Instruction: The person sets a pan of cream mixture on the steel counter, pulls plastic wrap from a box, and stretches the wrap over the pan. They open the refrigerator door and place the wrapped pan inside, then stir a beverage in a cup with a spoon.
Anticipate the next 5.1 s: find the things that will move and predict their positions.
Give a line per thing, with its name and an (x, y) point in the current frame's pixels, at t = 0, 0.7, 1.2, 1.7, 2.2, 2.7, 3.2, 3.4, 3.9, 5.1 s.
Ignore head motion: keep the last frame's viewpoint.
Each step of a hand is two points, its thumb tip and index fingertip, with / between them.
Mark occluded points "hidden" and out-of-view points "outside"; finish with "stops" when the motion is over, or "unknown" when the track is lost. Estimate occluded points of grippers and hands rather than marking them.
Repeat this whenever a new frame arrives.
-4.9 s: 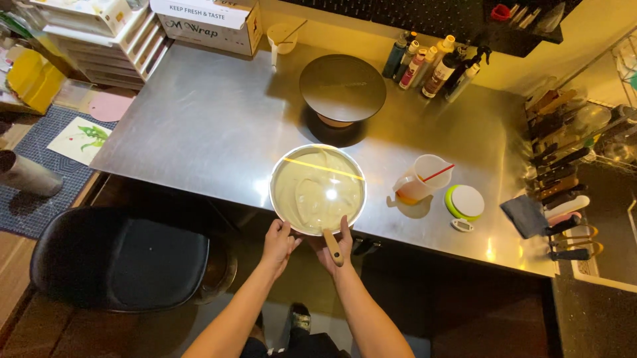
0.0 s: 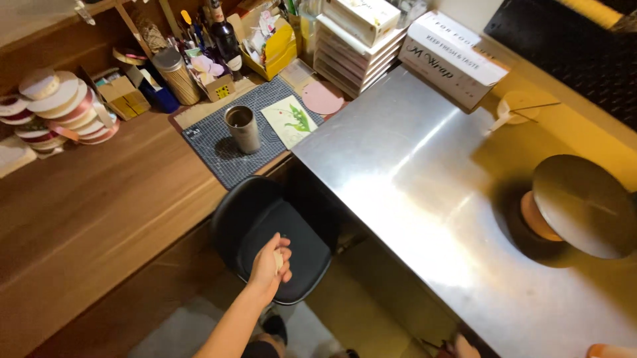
small crumpled tissue: (279, 261) (265, 172) (217, 133) (224, 172) (209, 177) (253, 212) (281, 234) (289, 221) (347, 222) (390, 275)
left hand: (277, 237)/(287, 244) (243, 152)/(271, 151) (156, 106)/(207, 86) (137, 123)/(181, 109) (159, 119)/(200, 109) (246, 140)/(215, 107) (245, 135)/(222, 113) (242, 139)/(217, 117) (258, 192)/(247, 179) (389, 279)/(385, 264)
right hand: (447, 334)/(442, 328) (265, 177)/(268, 167) (222, 142)/(224, 134) (230, 173)/(230, 172) (215, 172)/(216, 173) (259, 211)/(259, 212) (287, 235)/(287, 235) (295, 221)/(294, 222) (352, 221)/(354, 222) (398, 272)/(396, 268)

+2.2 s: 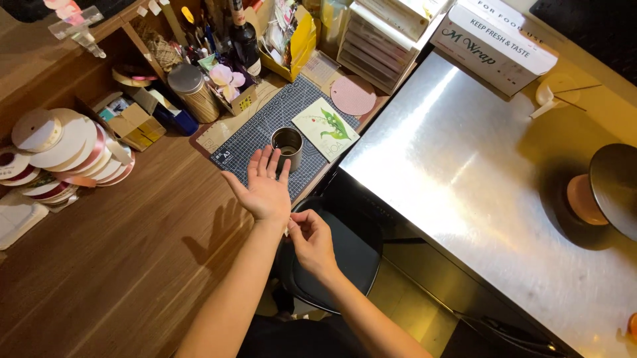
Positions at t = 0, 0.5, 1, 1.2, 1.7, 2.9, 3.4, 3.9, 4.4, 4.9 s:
small crumpled tissue: (288, 230) (327, 252) (351, 265) (362, 253) (432, 253) (491, 307) hidden hidden hidden outside
left hand: (223, 174)/(260, 151) (298, 169)/(261, 136) (296, 163)/(267, 141) (292, 166)/(260, 145) (309, 217)/(294, 203) (496, 318)/(483, 299) outside outside outside outside/(619, 299)
right hand: (290, 222)/(291, 222) (331, 249)/(330, 249) (356, 264)/(354, 263) (365, 251)/(362, 251) (431, 249)/(431, 248) (487, 298)/(481, 292) outside outside outside outside

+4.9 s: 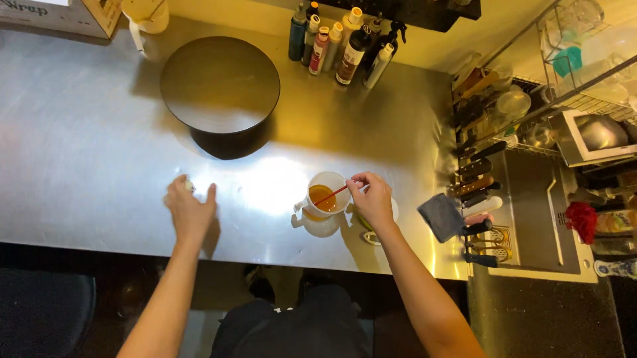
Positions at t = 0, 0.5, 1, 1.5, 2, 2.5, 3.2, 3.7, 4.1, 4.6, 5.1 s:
clear plastic measuring cup of amber drink: (325, 196) (322, 198) (313, 197) stops
long red spoon: (332, 195) (324, 202) (318, 198) (320, 199) (316, 196) (317, 198) (322, 198) (319, 198) (316, 198) (313, 199) (318, 197)
left hand: (216, 190)/(184, 178) (324, 225)/(304, 212) (328, 219)/(306, 218) (323, 218)/(297, 217) (326, 217)/(297, 189) stops
right hand: (349, 182)/(355, 179) (327, 201)/(329, 198) (329, 197)/(327, 196) (322, 192)/(327, 195) (318, 188)/(323, 189) (320, 190)/(322, 190) (321, 193)/(324, 192) (326, 181)/(323, 179) (324, 178)/(323, 178) (318, 191)/(319, 192) (323, 177)/(325, 177)

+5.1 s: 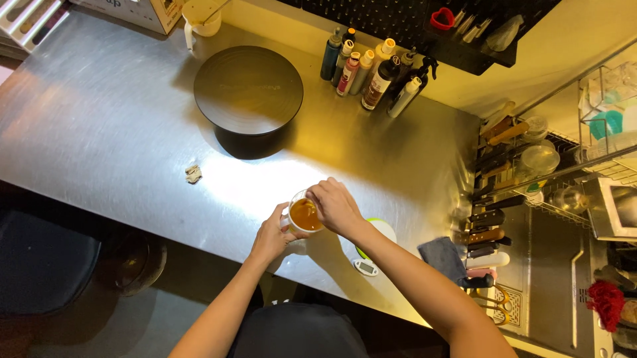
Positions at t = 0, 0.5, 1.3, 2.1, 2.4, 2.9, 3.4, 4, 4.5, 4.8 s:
clear plastic measuring cup of amber drink: (305, 214) (306, 212) (288, 189) (280, 192) (282, 193) (281, 196) (279, 197) (281, 200) (280, 204) (279, 207)
long red spoon: (310, 217) (316, 216) (292, 181) (285, 197) (287, 194) (285, 191) (288, 194) (291, 198) (284, 202) (281, 203)
left hand: (310, 236)/(292, 204) (310, 235)/(288, 210) (290, 211)/(276, 210) (285, 216)/(265, 219) (285, 216)/(267, 217) (285, 218)/(269, 217) (284, 220)/(272, 216) (285, 225)/(277, 218) (286, 228)/(274, 215) (287, 230)/(267, 204)
right hand: (313, 197)/(315, 198) (309, 206)/(315, 211) (298, 182)/(299, 177) (284, 194)/(286, 194) (289, 191)/(290, 191) (287, 190)/(290, 192) (288, 194)/(288, 193) (292, 195)/(290, 194) (282, 198)/(286, 202) (283, 200)/(286, 202)

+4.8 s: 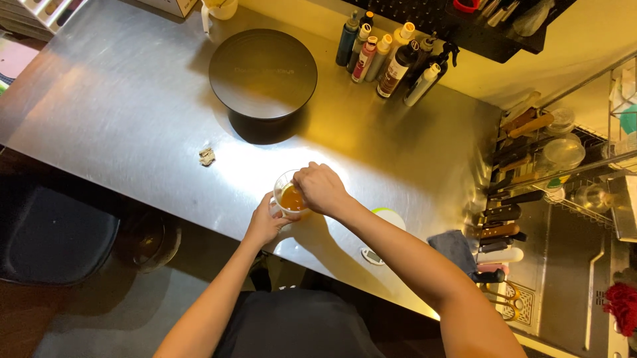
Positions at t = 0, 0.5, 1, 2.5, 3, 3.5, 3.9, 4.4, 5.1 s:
long red spoon: (293, 191) (287, 192) (286, 195) (305, 195) (303, 196) (298, 197) (309, 190) (307, 188) (305, 204)
right hand: (295, 188)/(298, 190) (289, 190)/(291, 192) (292, 187)/(291, 186) (305, 187)/(306, 188) (300, 194)/(302, 196) (299, 194)/(300, 196) (311, 194)/(312, 191) (315, 191)/(313, 187) (317, 201)/(314, 203)

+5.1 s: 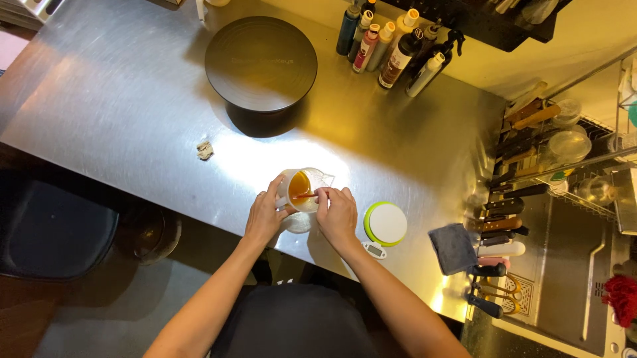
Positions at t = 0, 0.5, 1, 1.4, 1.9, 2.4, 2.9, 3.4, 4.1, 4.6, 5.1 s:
clear plastic measuring cup of amber drink: (303, 190) (300, 188) (297, 184) (301, 188) (302, 188) (293, 185) (287, 172) (289, 175) (286, 170) (281, 164) (282, 163)
long red spoon: (307, 196) (306, 183) (312, 180) (314, 183) (310, 193) (302, 180) (301, 174) (295, 182) (287, 167) (289, 163) (287, 172)
left hand: (296, 212)/(283, 175) (295, 211)/(278, 177) (297, 208)/(276, 175) (295, 210)/(278, 173) (294, 210)/(285, 173) (286, 212)/(269, 171) (285, 199)/(262, 159) (281, 199)/(267, 162) (284, 197)/(258, 158) (279, 193)/(253, 156) (279, 191)/(254, 152)
right hand: (318, 193)/(316, 194) (334, 181)/(327, 180) (342, 182)/(336, 182) (335, 192)/(334, 191) (317, 194)/(315, 194) (329, 181)/(322, 180) (330, 186)/(328, 187) (304, 184)/(305, 185) (314, 164)/(308, 166) (323, 167)/(317, 171) (299, 171)/(300, 170)

